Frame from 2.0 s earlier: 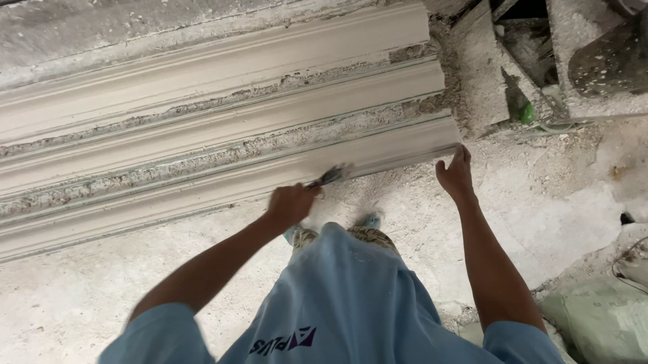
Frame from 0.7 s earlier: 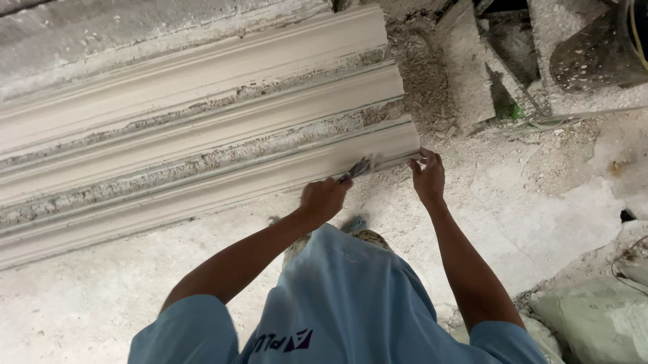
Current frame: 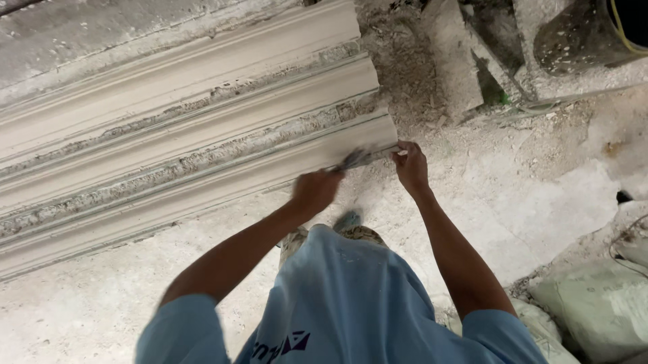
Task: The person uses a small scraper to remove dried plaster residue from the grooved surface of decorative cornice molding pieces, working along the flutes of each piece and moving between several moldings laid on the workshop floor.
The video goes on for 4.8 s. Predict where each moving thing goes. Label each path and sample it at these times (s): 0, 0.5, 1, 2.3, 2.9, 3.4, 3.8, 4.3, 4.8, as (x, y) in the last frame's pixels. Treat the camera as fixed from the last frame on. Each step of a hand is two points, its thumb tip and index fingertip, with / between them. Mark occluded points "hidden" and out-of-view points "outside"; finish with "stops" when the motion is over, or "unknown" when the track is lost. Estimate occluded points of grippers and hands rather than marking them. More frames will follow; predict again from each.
small metal scraper with purple handle: (344, 165) (382, 152) (337, 207) (168, 281) (142, 350) (5, 342) outside outside outside
left hand: (341, 180)/(349, 171) (373, 165)/(381, 158) (333, 218)/(332, 195) (179, 284)/(173, 284) (136, 351)/(153, 345) outside/(20, 329) outside outside outside
right hand: (388, 149)/(396, 137) (390, 146)/(396, 133) (389, 194)/(402, 203) (213, 262)/(221, 258) (132, 315)/(144, 307) outside outside outside outside

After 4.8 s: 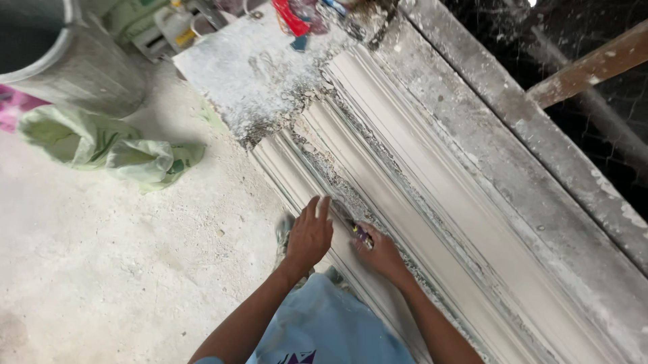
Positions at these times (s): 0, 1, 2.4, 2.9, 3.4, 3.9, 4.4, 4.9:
small metal scraper with purple handle: (353, 225) (395, 187) (366, 167) (360, 161) (362, 163) (356, 156) (373, 158) (369, 158)
left hand: (329, 222)/(327, 199) (381, 182)/(382, 177) (345, 179)/(351, 167) (348, 168)/(347, 163) (348, 163)/(349, 154) (343, 166)/(345, 150) (327, 149)/(327, 127) (324, 149)/(326, 129)
right hand: (353, 240)/(357, 221) (400, 201)/(398, 184) (369, 179)/(370, 170) (361, 174)/(362, 161) (358, 169)/(359, 158) (353, 160)/(354, 155) (368, 159)/(365, 163) (366, 158)/(364, 162)

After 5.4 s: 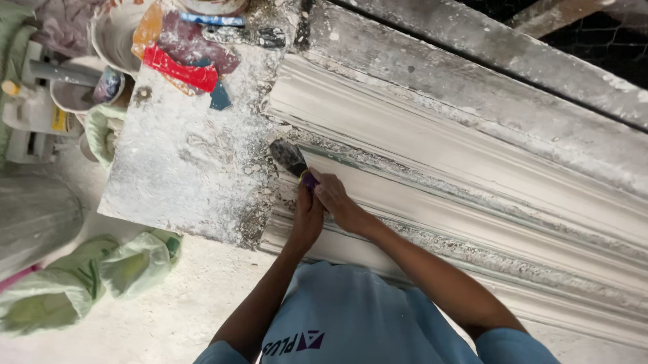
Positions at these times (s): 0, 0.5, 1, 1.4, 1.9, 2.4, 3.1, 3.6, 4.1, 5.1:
small metal scraper with purple handle: (299, 168) (300, 145) (402, 182) (307, 159) (315, 158) (332, 165) (335, 153) (427, 189) (451, 199) (409, 196)
left hand: (314, 186)/(317, 175) (285, 151)/(290, 137) (389, 186)/(393, 178) (282, 160)/(311, 156) (295, 159)/(324, 161) (306, 160)/(333, 161) (326, 156)/(328, 149) (417, 195)/(419, 188) (432, 200)/(440, 195) (380, 193)/(402, 188)
right hand: (318, 188)/(311, 168) (466, 247)/(478, 231) (465, 249)/(487, 235) (464, 252)/(488, 240) (463, 251)/(488, 241) (462, 252)/(487, 241) (464, 250)/(489, 238) (468, 249)/(491, 237) (465, 250)/(487, 237) (460, 250)/(484, 239)

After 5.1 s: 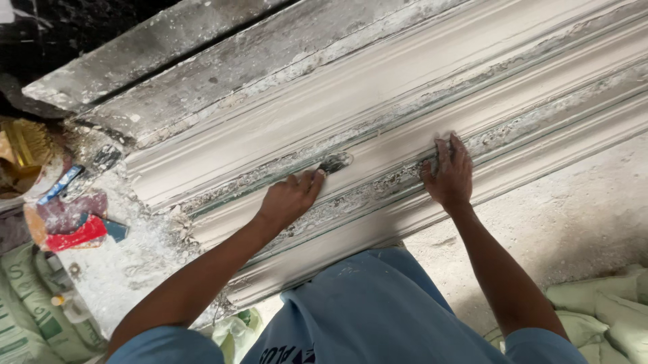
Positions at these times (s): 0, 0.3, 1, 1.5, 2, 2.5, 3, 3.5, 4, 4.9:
small metal scraper with purple handle: (325, 168) (323, 167) (325, 168) (335, 158) (323, 156) (350, 140) (345, 143) (386, 121) (388, 116) (345, 152)
left hand: (299, 186)/(312, 168) (299, 187)/(311, 169) (307, 183)/(317, 166) (318, 174)/(327, 158) (313, 169)/(311, 156) (336, 154)/(347, 143) (333, 154)/(336, 145) (370, 134)/(371, 129) (380, 128)/(379, 122) (324, 172)/(345, 150)
right hand: (428, 162)/(439, 136) (428, 162)/(439, 137) (428, 161)/(440, 136) (426, 162)/(438, 137) (427, 163)/(438, 137) (424, 166)/(434, 138) (423, 165)/(435, 136) (415, 163)/(429, 138) (508, 135)/(523, 113) (503, 128)/(514, 102)

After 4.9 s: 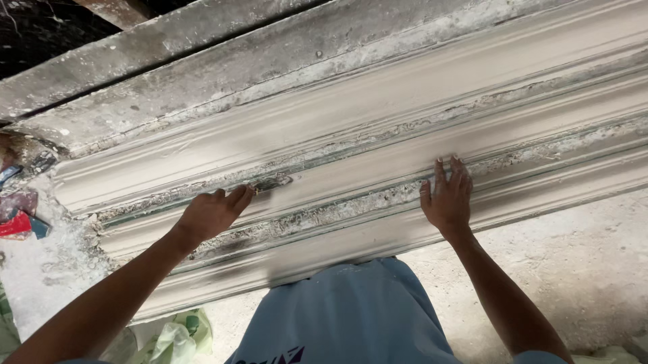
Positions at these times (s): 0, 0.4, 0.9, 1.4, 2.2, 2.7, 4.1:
small metal scraper with purple handle: (259, 186) (379, 151) (422, 141) (265, 170) (398, 139) (399, 140) (453, 126)
left hand: (236, 202)/(257, 185) (358, 164)/(372, 151) (405, 151)/(417, 143) (254, 178)/(258, 170) (375, 158)/(393, 132) (368, 153)/(391, 138) (416, 147)/(449, 122)
right hand: (428, 184)/(440, 160) (444, 183)/(447, 159) (456, 177)/(466, 152) (456, 174)/(466, 151) (455, 169)/(463, 144) (445, 172)/(456, 150) (581, 137)/(592, 114)

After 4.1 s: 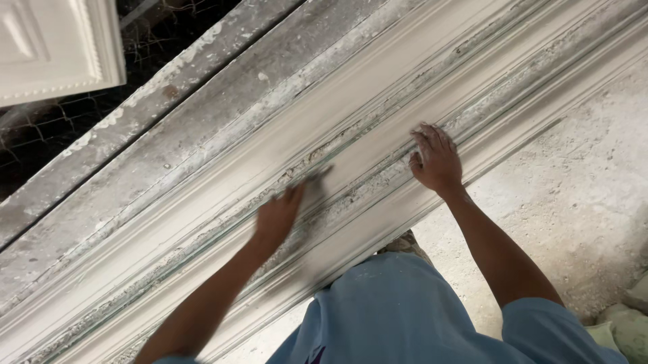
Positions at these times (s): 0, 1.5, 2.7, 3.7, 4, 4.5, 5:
small metal scraper with purple handle: (309, 179) (435, 79) (409, 105) (446, 67) (499, 27) (502, 26) (482, 40)
left hand: (286, 206)/(301, 178) (429, 95)/(423, 77) (388, 126)/(402, 108) (441, 74)/(433, 69) (498, 36)/(488, 31) (498, 35)/(485, 33) (483, 44)/(469, 42)
right hand: (416, 153)/(414, 132) (517, 80)/(517, 53) (504, 87)/(515, 60) (594, 19)/outside (597, 18)/outside (595, 21)/outside (590, 25)/outside

